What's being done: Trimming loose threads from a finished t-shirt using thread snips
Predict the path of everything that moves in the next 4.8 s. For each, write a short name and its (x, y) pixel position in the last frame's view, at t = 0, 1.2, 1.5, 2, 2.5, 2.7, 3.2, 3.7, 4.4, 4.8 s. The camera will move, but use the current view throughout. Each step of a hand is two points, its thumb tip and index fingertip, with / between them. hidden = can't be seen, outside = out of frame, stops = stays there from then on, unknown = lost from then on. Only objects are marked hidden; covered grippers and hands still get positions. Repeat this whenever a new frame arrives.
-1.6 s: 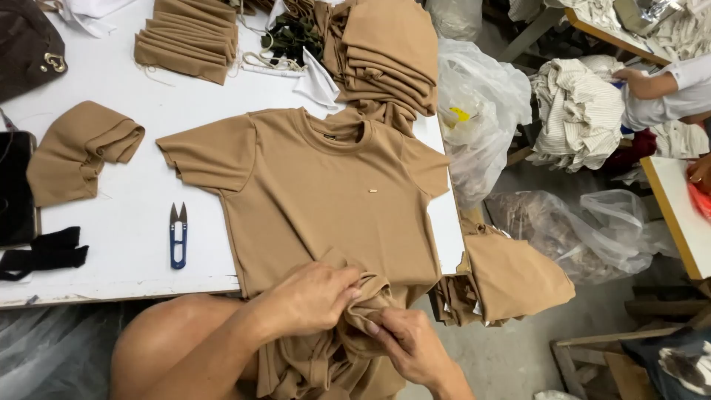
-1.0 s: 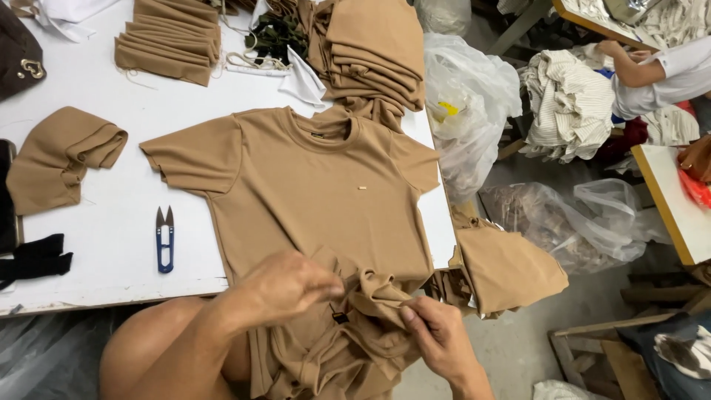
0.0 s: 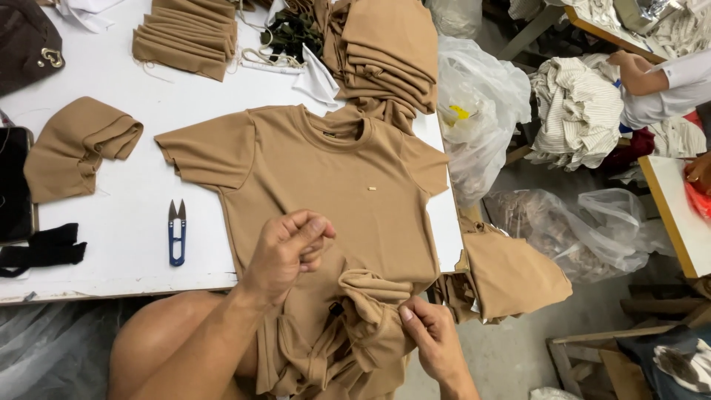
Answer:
crumpled tan t-shirt: (342, 333) (335, 339) (337, 338) (340, 348) (335, 337) (338, 340) (341, 342) (338, 335) (338, 331) (343, 346)
left hand: (323, 223)/(330, 239) (355, 283)/(316, 290) (355, 281)/(324, 290) (378, 296)/(366, 302) (342, 243)/(350, 246) (357, 256)/(358, 262) (366, 292)/(366, 286) (333, 246)/(334, 237) (318, 214)/(328, 225) (384, 300)/(372, 303)
right hand: (403, 307)/(405, 328) (408, 339)/(410, 345) (395, 333)/(406, 343) (353, 324)/(360, 300) (378, 320)/(389, 339) (367, 319)/(362, 322) (409, 298)/(407, 303) (391, 312)/(413, 334) (379, 310)/(391, 334) (393, 296)/(387, 305)

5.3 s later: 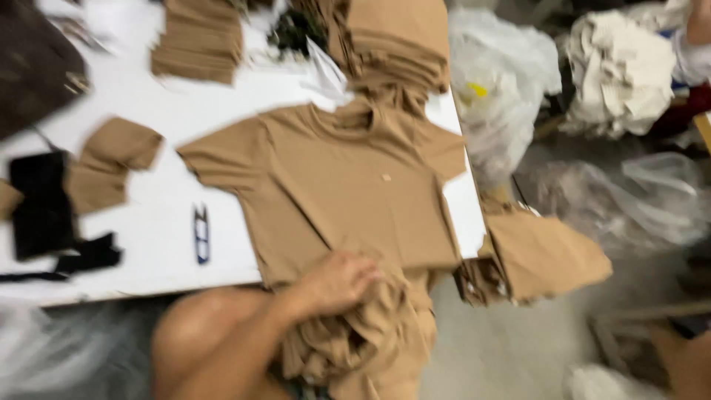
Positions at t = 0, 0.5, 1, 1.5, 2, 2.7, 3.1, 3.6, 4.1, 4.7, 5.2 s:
crumpled tan t-shirt: (361, 333) (359, 327) (369, 333) (361, 326) (359, 335) (357, 321) (362, 312) (343, 312) (338, 317) (344, 314) (370, 318)
blue thread snips: (201, 234) (201, 234) (201, 234) (201, 234) (201, 234) (201, 234) (201, 234) (201, 234) (213, 216) (274, 249) (335, 281)
left hand: (379, 269)/(372, 277) (389, 271)/(366, 286) (409, 300)/(407, 265) (381, 264)/(389, 262) (390, 284)/(402, 280) (306, 189)/(320, 195) (123, 162)/(125, 157) (205, 201)/(175, 211) (214, 201)/(199, 206) (292, 203)/(273, 222) (353, 301)/(343, 303)
right hand: (548, 177)/(557, 199) (388, 286)/(371, 282) (411, 280)/(411, 260) (418, 288)/(416, 302) (396, 300)/(406, 258) (407, 313)/(400, 306) (430, 310)/(421, 303) (372, 396)/(358, 370) (378, 346)/(376, 351) (340, 342)/(345, 329) (438, 299)/(427, 295)

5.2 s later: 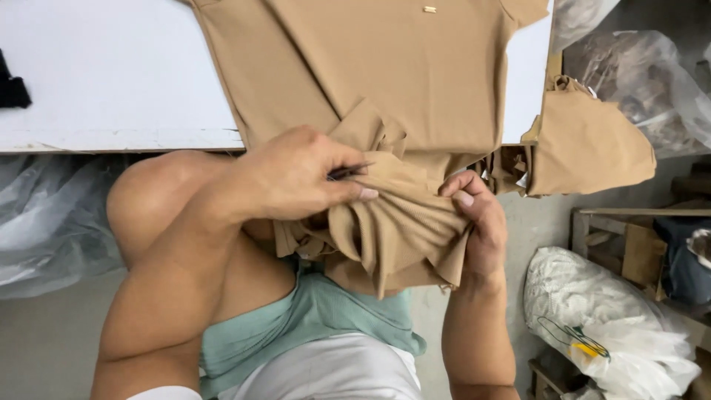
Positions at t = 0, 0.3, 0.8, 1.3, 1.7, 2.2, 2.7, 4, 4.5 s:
crumpled tan t-shirt: (383, 217) (374, 211) (373, 209) (385, 197) (378, 199) stops
blue thread snips: (342, 171) (337, 160) (340, 138) (408, 184) (405, 187) (408, 177) (406, 175) (411, 174) (413, 175)
left hand: (364, 195)/(349, 193) (356, 184)/(342, 190) (365, 156)/(363, 156) (430, 197)/(427, 167) (423, 193)/(414, 159) (421, 187)/(411, 151) (421, 185)/(409, 150) (429, 183)/(416, 148) (431, 183)/(421, 145)
right hand: (467, 197)/(452, 189) (423, 189)/(417, 177) (421, 188)/(420, 176) (440, 167)/(426, 147) (442, 165)/(425, 156) (435, 174)/(419, 168) (433, 176)/(418, 168) (409, 182)/(411, 172) (407, 179)/(408, 173)

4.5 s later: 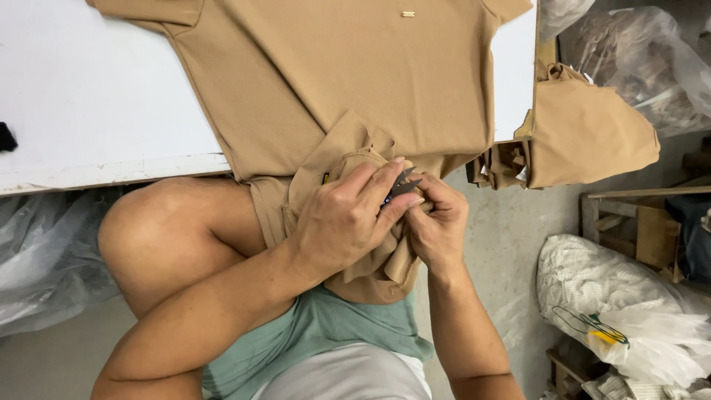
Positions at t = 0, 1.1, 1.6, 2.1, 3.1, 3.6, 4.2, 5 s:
crumpled tan t-shirt: (361, 217) (361, 215) (360, 216) (363, 216) (361, 227) (363, 226) (364, 232) (378, 244)
blue thread snips: (392, 192) (391, 196) (395, 197) (328, 163) (372, 188) (375, 191) (380, 204) (289, 148)
left hand: (417, 195)/(404, 157) (409, 202)/(401, 167) (416, 203)/(407, 167) (355, 156)/(344, 111) (396, 187)/(389, 178) (399, 188)/(385, 180) (406, 197)/(400, 204) (301, 107)/(303, 146)
right hand: (396, 189)/(397, 182) (399, 184)/(402, 177) (396, 189)/(398, 192) (384, 200)/(384, 198) (394, 201)/(395, 186) (436, 182)/(419, 181) (383, 180)/(374, 172) (423, 162)/(408, 131)

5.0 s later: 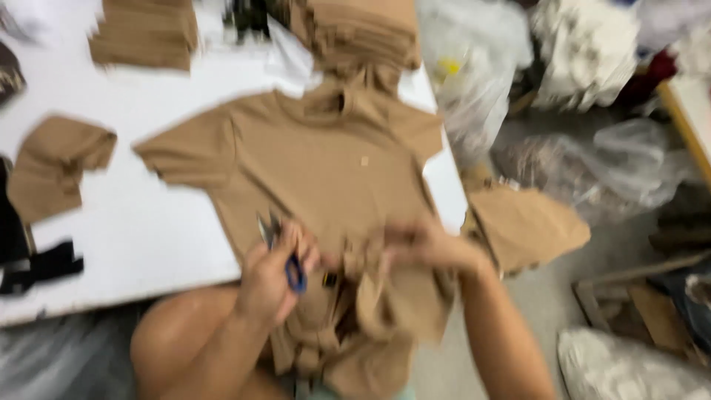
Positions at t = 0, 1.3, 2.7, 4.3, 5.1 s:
crumpled tan t-shirt: (355, 322) (358, 317) (351, 316) (344, 309) (342, 322)
blue thread snips: (283, 253) (331, 252) (340, 276) (296, 248) (308, 266)
left hand: (291, 226)/(293, 251) (340, 254)/(336, 246) (333, 278)/(350, 259) (314, 243)/(313, 250) (333, 265)/(332, 256)
right hand: (381, 255)/(368, 236) (390, 259)/(392, 255) (379, 263)/(382, 264) unknown

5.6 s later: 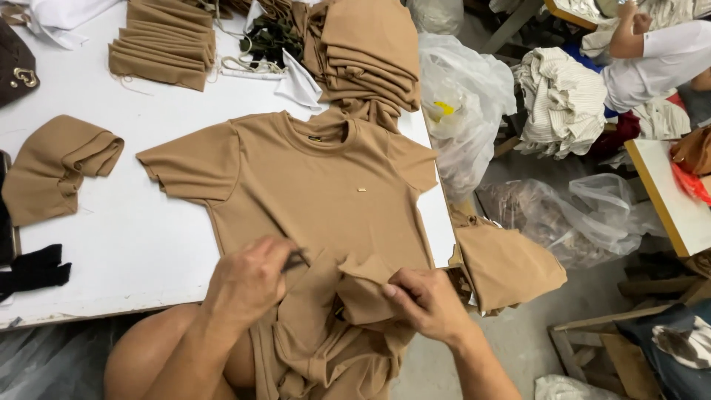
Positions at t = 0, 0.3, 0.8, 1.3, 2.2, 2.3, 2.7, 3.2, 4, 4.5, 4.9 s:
blue thread snips: (289, 261) (270, 261) (270, 256) (237, 248) (299, 287) (275, 272) (314, 289) (248, 250) (306, 299) (251, 238) (331, 288)
left hand: (282, 266)/(293, 252) (274, 231)/(287, 245) (277, 229)/(288, 242) (251, 220)/(264, 231) (328, 285)/(333, 273) (310, 273)/(315, 265) (342, 289)/(345, 279) (282, 242)/(298, 241) (300, 299)/(322, 291) (279, 226)/(292, 228) (345, 288)/(350, 265)
right hand: (384, 287)/(397, 300) (358, 290)/(373, 307) (339, 309)/(343, 278) (355, 286)/(369, 297) (372, 281)/(386, 301) (386, 280)/(396, 302) (368, 300)/(366, 261) (346, 292)/(341, 284) (412, 252)/(399, 268) (388, 272)/(388, 292) (357, 264)/(362, 279)

